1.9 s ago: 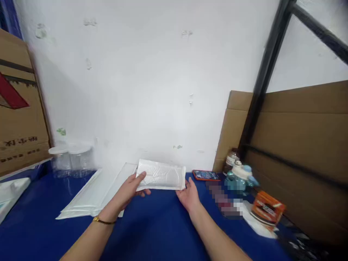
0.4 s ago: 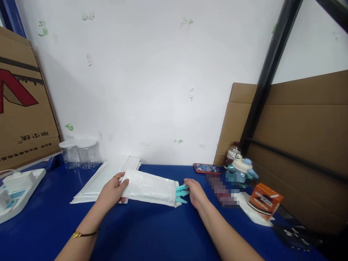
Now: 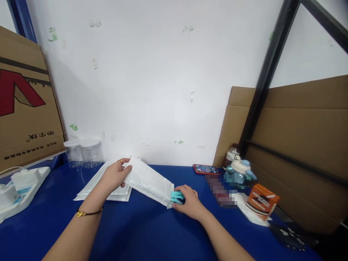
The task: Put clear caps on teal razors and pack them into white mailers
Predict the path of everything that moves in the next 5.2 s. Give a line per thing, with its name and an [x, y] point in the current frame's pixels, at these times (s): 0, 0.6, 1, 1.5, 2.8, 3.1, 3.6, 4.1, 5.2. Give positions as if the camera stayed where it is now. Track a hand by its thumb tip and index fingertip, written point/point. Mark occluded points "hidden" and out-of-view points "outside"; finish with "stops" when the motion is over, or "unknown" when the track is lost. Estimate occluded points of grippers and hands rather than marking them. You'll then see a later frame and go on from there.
white bubble mailer: [150, 183] [139, 177] [125, 181] [121, 176] [157, 169] [155, 167] [143, 164] [166, 169] [167, 171]
bunch of teal razors: [177, 196] [169, 197] [167, 200] [171, 199] [174, 200] [174, 200] [174, 200] [174, 200] [165, 193]
left hand: [133, 167]/[132, 163] [122, 159]/[120, 154] [107, 167]/[105, 163] [107, 161]/[105, 156] [157, 173]/[157, 170] [152, 170]/[152, 170] [140, 168]/[140, 169] [161, 169]/[160, 169] [166, 199]/[166, 188]
right hand: [175, 204]/[174, 192] [181, 198]/[177, 197] [179, 204]/[173, 195] [166, 205]/[164, 203] [176, 184]/[171, 176] [182, 180]/[181, 183] [193, 197]/[197, 202] [188, 200]/[188, 201] [187, 179]/[181, 170]

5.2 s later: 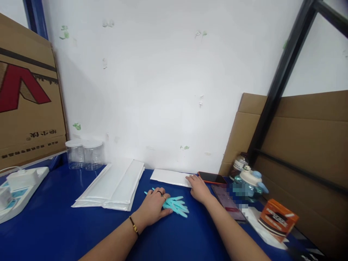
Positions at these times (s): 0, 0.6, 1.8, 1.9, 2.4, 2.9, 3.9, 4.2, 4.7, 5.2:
white bubble mailer: [171, 178] [204, 211] [205, 217] stops
bunch of teal razors: [172, 204] [170, 204] [169, 205] [169, 205] [171, 191] [169, 190] stops
teal razor: hidden hidden hidden hidden hidden [171, 209] [164, 218] stops
teal razor: hidden hidden hidden hidden hidden hidden hidden [170, 199] [161, 213] [161, 213]
clear razor cap: hidden hidden hidden hidden hidden [181, 208] [180, 215] stops
clear razor cap: hidden hidden hidden hidden hidden hidden hidden [181, 199] [182, 212] [182, 212]
left hand: [172, 211]/[172, 198] [171, 209]/[170, 198] [167, 203]/[167, 199] [169, 218]/[172, 196] [173, 192]/[174, 183] [165, 212]/[166, 212] [167, 193]/[170, 186] [165, 196]/[164, 201] [159, 206]/[159, 205] [162, 194]/[159, 196]
right hand: [194, 188]/[186, 178] [204, 227]/[203, 221] [184, 205]/[185, 204] [185, 204]/[184, 204] [183, 188]/[182, 190] [184, 213]/[184, 213] [186, 197]/[184, 198] [184, 202]/[183, 204] [185, 202]/[185, 204] [181, 200]/[180, 200]

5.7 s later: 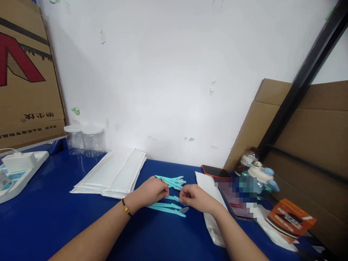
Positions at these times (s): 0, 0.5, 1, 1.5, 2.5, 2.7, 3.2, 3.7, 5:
teal razor: [170, 197] [164, 202] [161, 205] stops
teal razor: hidden hidden hidden [167, 188] [163, 202] stops
teal razor: hidden hidden hidden hidden hidden [171, 189] [166, 197] [164, 201] [164, 201]
clear razor cap: hidden hidden hidden [187, 191] [186, 199] stops
clear razor cap: hidden hidden hidden hidden hidden [183, 191] [189, 197] stops
left hand: [168, 193]/[167, 197] [162, 200]/[162, 200] [166, 185]/[167, 184] [159, 189]/[159, 192] [168, 186]/[171, 182] [168, 190]/[164, 194] [159, 201]/[162, 198] [166, 182]/[170, 174] [165, 186]/[168, 179]
right hand: [182, 200]/[182, 203] [187, 192]/[186, 194] [182, 187]/[181, 190] [192, 192]/[190, 195] [186, 189]/[185, 190] [186, 192]/[184, 194] [189, 187]/[185, 184] [185, 182]/[183, 183] [185, 186]/[184, 188]

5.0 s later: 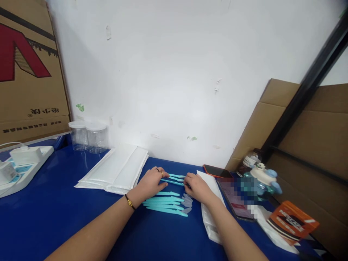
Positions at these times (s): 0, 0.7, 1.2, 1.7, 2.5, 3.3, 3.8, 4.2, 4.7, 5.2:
teal razor: hidden [167, 181] [169, 192] [168, 193] [168, 193] [168, 193] [168, 193] [168, 193] [168, 193] hidden
teal razor: hidden hidden hidden [171, 180] [172, 182] [169, 189] [168, 190] [168, 190] [168, 190] hidden
teal razor: hidden hidden hidden [172, 174] [172, 174] [172, 174] [172, 175] [171, 182] [169, 187] hidden
clear razor cap: hidden hidden hidden hidden hidden hidden hidden [181, 181] [189, 183] [190, 184]
left hand: [167, 184]/[170, 178] [161, 182]/[159, 184] [161, 191]/[165, 192] [166, 189]/[166, 191] [168, 183]/[171, 177] [165, 186]/[167, 189] [165, 178]/[169, 168] [168, 180]/[169, 183] [166, 184]/[168, 184] [178, 199]/[175, 181]
right hand: [187, 185]/[186, 187] [190, 185]/[191, 188] [183, 185]/[180, 182] [181, 187]/[183, 187] [185, 184]/[184, 186] [190, 181]/[188, 183] [182, 179]/[181, 179] [181, 179]/[181, 181] [192, 181]/[191, 183] [195, 177]/[190, 176]

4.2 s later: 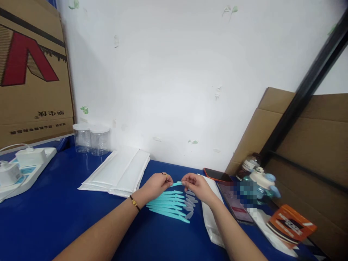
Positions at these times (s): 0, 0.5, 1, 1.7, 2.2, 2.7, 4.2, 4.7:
teal razor: [170, 215] [170, 215] [170, 215] [175, 203] [175, 204] [172, 196] [173, 186] [174, 201]
clear razor cap: [189, 215] [189, 215] [189, 215] [190, 209] [190, 207] [189, 194] [187, 184] [189, 203]
clear razor cap: [183, 183] [190, 186] [191, 187] hidden hidden hidden hidden hidden
left hand: [170, 182]/[171, 185] [168, 186]/[170, 187] [180, 202]/[176, 184] [172, 206]/[173, 198] [171, 203]/[170, 205] [166, 195]/[168, 198] [168, 184]/[168, 188] [172, 197]/[170, 202]
right hand: [183, 182]/[183, 183] [193, 184]/[192, 186] [196, 180]/[191, 179] [194, 214]/[193, 211] [198, 216]/[193, 212] [192, 201]/[191, 201] [188, 181]/[185, 185] [187, 188]/[189, 196]

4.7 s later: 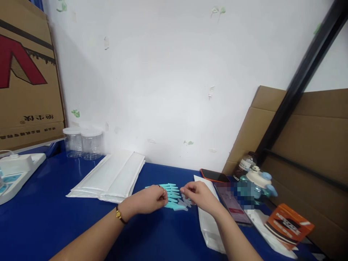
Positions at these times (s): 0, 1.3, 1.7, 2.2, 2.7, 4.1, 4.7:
teal razor: [166, 206] [164, 222] stops
teal razor: hidden [168, 200] [165, 213] stops
teal razor: hidden hidden hidden hidden [167, 198] [166, 210] [165, 209]
clear razor cap: [182, 208] [177, 229] stops
clear razor cap: hidden [180, 201] [178, 214] stops
clear razor cap: hidden hidden hidden hidden [184, 199] [179, 211] [179, 212]
left hand: [166, 202]/[164, 207] [163, 198]/[164, 203] [162, 212]/[163, 209] [161, 200]/[165, 195] [163, 199]/[164, 198] [165, 203]/[167, 201] [164, 188]/[161, 192]
right hand: [181, 191]/[184, 200] [181, 202]/[181, 203] [186, 202]/[185, 200] [188, 203]/[186, 203] [189, 202]/[185, 201] [190, 202]/[188, 200] [193, 196]/[189, 196]

